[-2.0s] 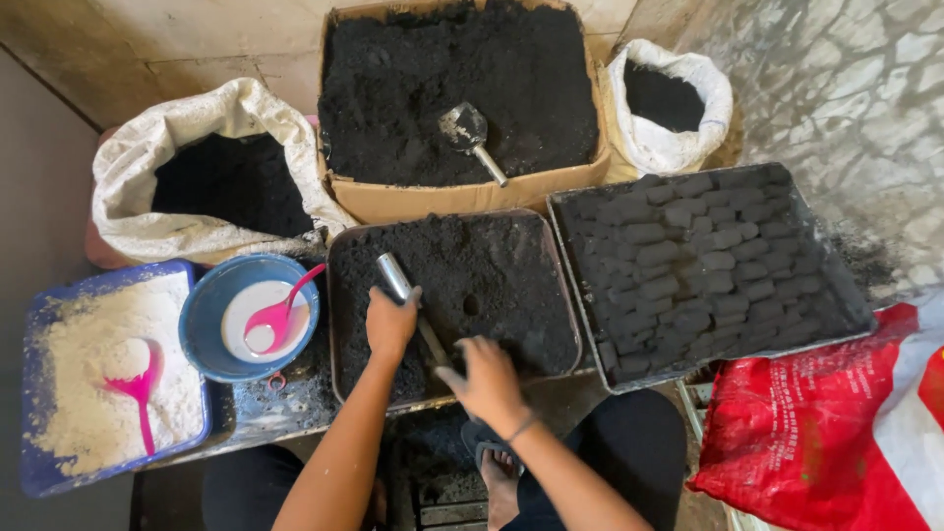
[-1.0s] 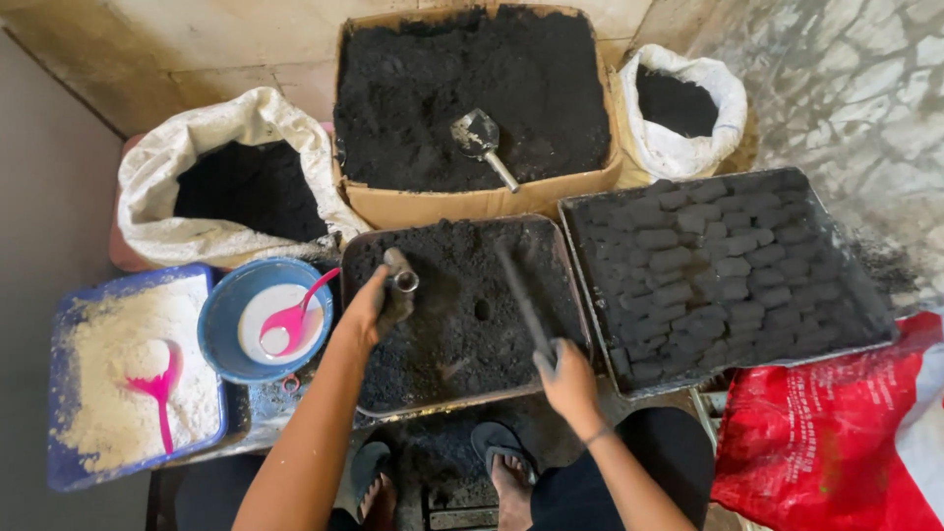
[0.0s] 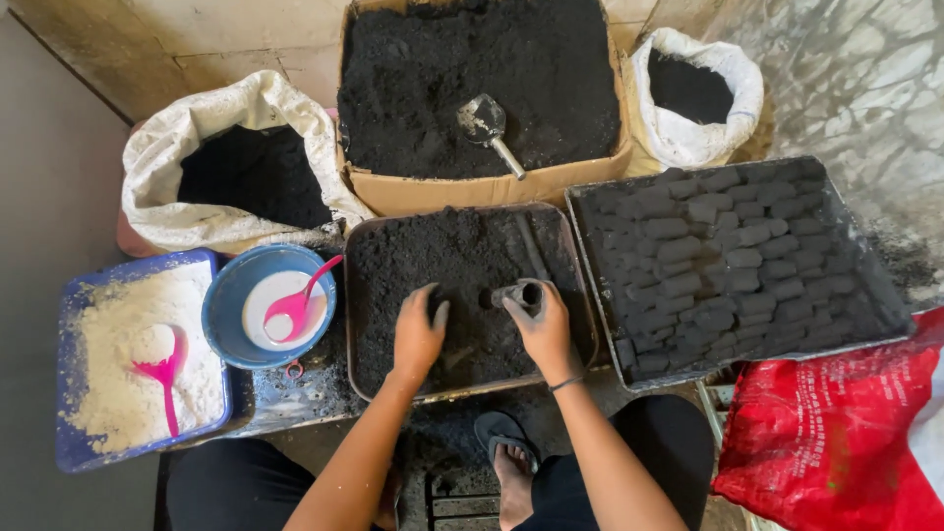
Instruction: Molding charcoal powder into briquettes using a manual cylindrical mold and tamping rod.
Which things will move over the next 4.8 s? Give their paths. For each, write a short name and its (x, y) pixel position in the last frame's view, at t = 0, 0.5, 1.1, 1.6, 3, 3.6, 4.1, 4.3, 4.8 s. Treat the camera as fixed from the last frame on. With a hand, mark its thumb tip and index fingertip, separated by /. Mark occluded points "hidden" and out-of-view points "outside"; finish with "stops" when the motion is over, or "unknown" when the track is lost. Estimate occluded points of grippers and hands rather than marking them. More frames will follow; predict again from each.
short metal tube mold: (524, 296) (491, 291) stops
left hand: (444, 305)/(435, 286) (439, 317)/(423, 298) (496, 305)/(488, 281) (492, 308)/(484, 281) (490, 307)/(481, 281) (488, 308)/(479, 282) (457, 339)/(436, 294) (456, 337)/(436, 296) (452, 332)/(437, 298)
right hand: (505, 297)/(520, 283) (479, 301)/(491, 286) (514, 284)/(509, 246) (511, 306)/(494, 270) (499, 271)/(505, 252) (498, 342)/(507, 308) (508, 290)/(518, 273) (494, 283)/(505, 263) (492, 324)/(503, 275)

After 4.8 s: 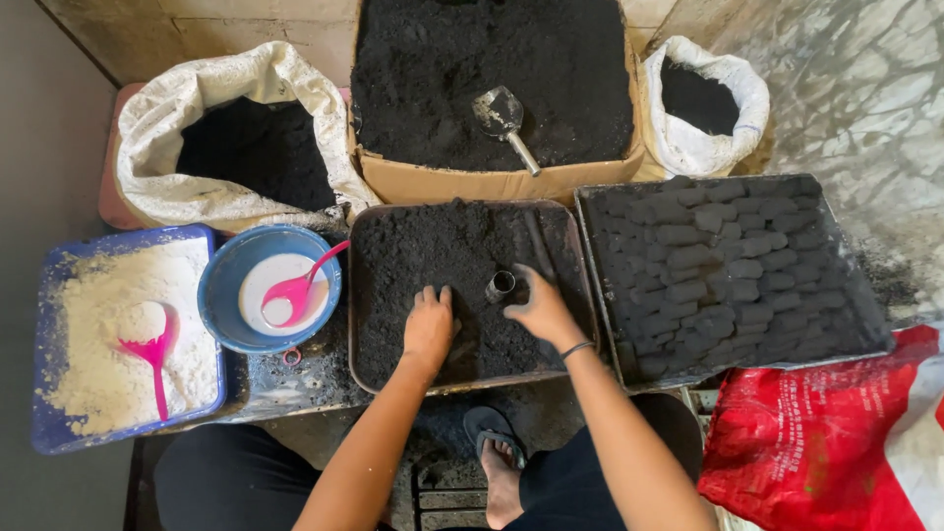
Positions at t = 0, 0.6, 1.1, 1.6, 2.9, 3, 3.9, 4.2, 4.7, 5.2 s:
left hand: (457, 325)/(443, 290) (497, 276)/(489, 274) (506, 274)/(495, 273) (491, 319)/(486, 252) (495, 249)/(486, 253) (497, 255)/(488, 247) (513, 303)/(500, 263) (495, 301)/(501, 273) (503, 300)/(501, 274) (504, 302)/(501, 275)
right hand: (502, 318)/(515, 269) (487, 302)/(498, 286) (492, 302)/(499, 288) (516, 309)/(502, 241) (516, 268)/(526, 257) (520, 268)/(529, 254) (520, 278)/(529, 270) (515, 271)/(518, 262) (511, 285)/(512, 269) (507, 276)/(515, 267)

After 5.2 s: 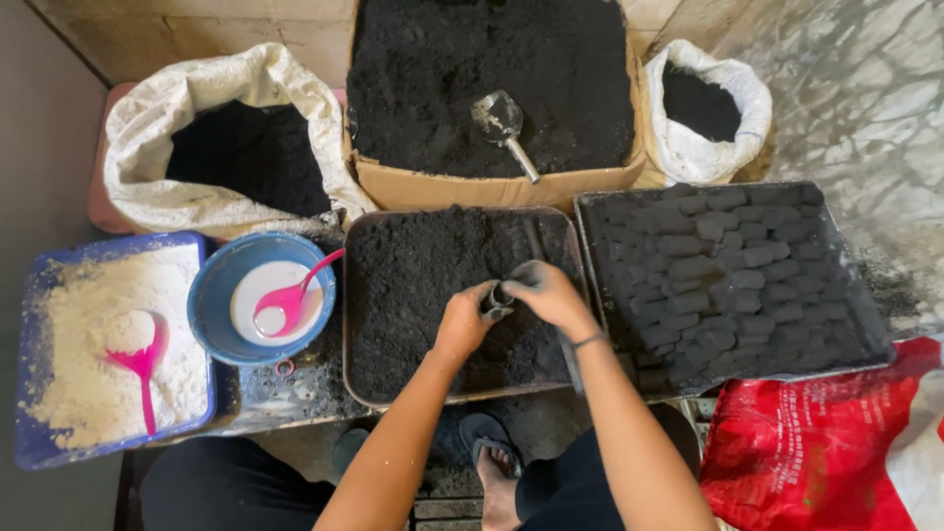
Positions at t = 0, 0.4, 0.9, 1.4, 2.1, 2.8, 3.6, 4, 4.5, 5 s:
long gray tamping rod: (556, 304) (554, 302) (593, 278) (637, 242) (558, 251) (530, 264) (546, 269) (533, 263) (533, 260) (579, 256)
right hand: (504, 287)/(513, 277) (566, 350)/(579, 309) (563, 292)/(580, 268) (641, 240)/(635, 232) (541, 243)/(537, 252) (516, 245)/(513, 271) (531, 243)/(530, 264) (514, 247)/(513, 274) (511, 242)/(512, 274) (562, 222)/(563, 261)

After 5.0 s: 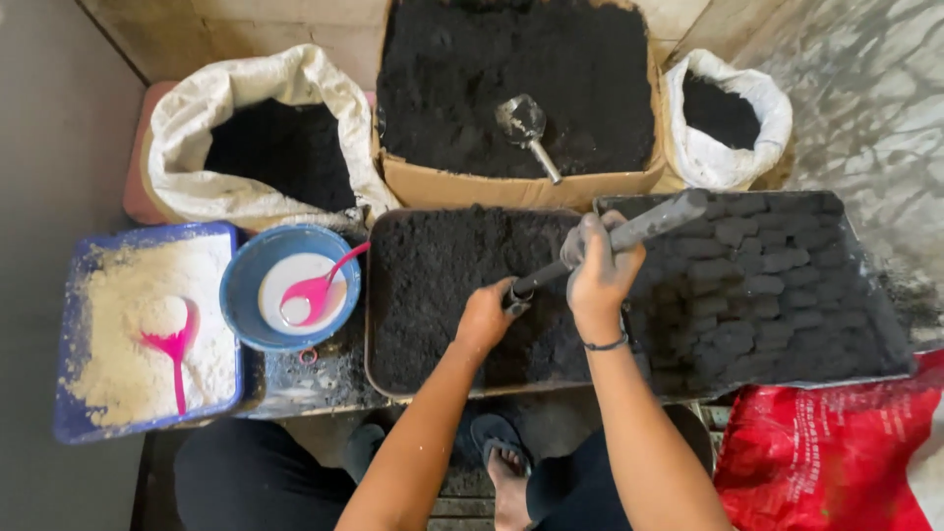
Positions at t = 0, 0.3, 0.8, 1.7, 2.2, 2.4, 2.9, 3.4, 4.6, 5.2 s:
long gray tamping rod: (608, 245) (580, 253) (556, 272) (548, 258) (581, 251) (595, 241) (565, 251) (570, 254) (599, 259) (572, 267)
right hand: (589, 214)/(590, 251) (563, 224)/(564, 263) (535, 252)/(537, 282) (522, 244)/(534, 277) (554, 225)/(558, 259) (572, 212)/(578, 256) (542, 232)/(548, 264) (549, 237)/(552, 269) (578, 235)/(587, 271) (551, 242)/(560, 276)

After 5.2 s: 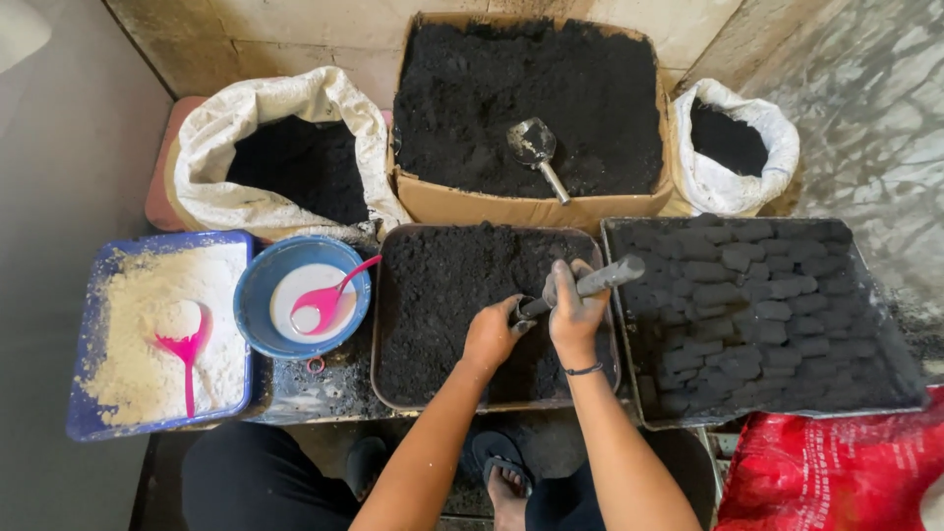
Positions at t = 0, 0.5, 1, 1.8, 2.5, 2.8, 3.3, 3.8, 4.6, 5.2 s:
long gray tamping rod: (580, 288) (587, 284) (589, 286) (607, 302) (596, 295) (591, 289) (608, 294) (569, 288) (571, 277) (571, 256)
right hand: (559, 262)/(568, 296) (566, 260)/(574, 293) (568, 263)/(579, 292) (590, 269)/(591, 312) (576, 270)/(583, 304) (570, 266)/(578, 301) (587, 267)/(592, 302) (544, 264)/(552, 300) (544, 260)/(562, 290) (546, 232)/(562, 269)

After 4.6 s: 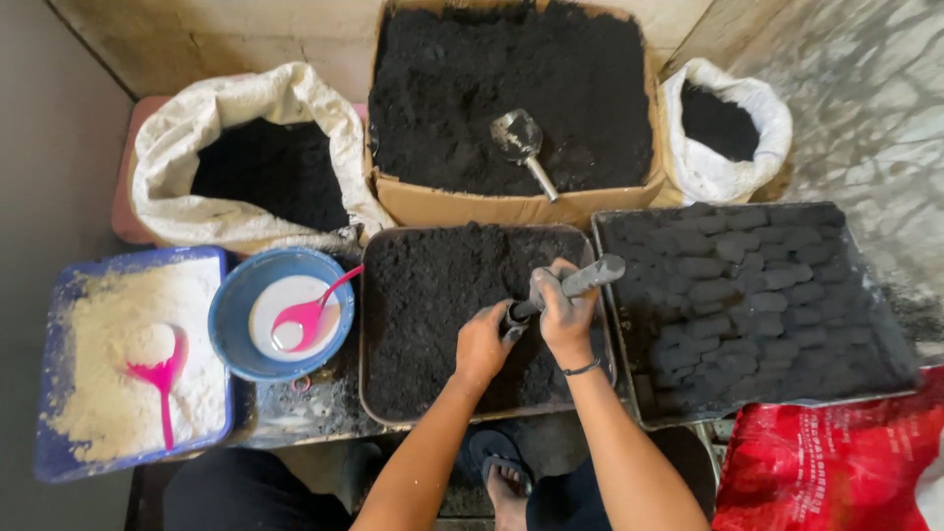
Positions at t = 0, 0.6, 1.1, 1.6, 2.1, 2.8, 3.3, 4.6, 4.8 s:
long gray tamping rod: (565, 289) (564, 271) (564, 277) (557, 276) (585, 274) (583, 291) (582, 292) (582, 305) (584, 301)
right hand: (536, 271)/(555, 303) (537, 245)/(555, 285) (539, 255)/(548, 290) (526, 264)/(533, 291) (556, 252)/(569, 285) (551, 267)/(568, 303) (552, 272)/(569, 304) stops

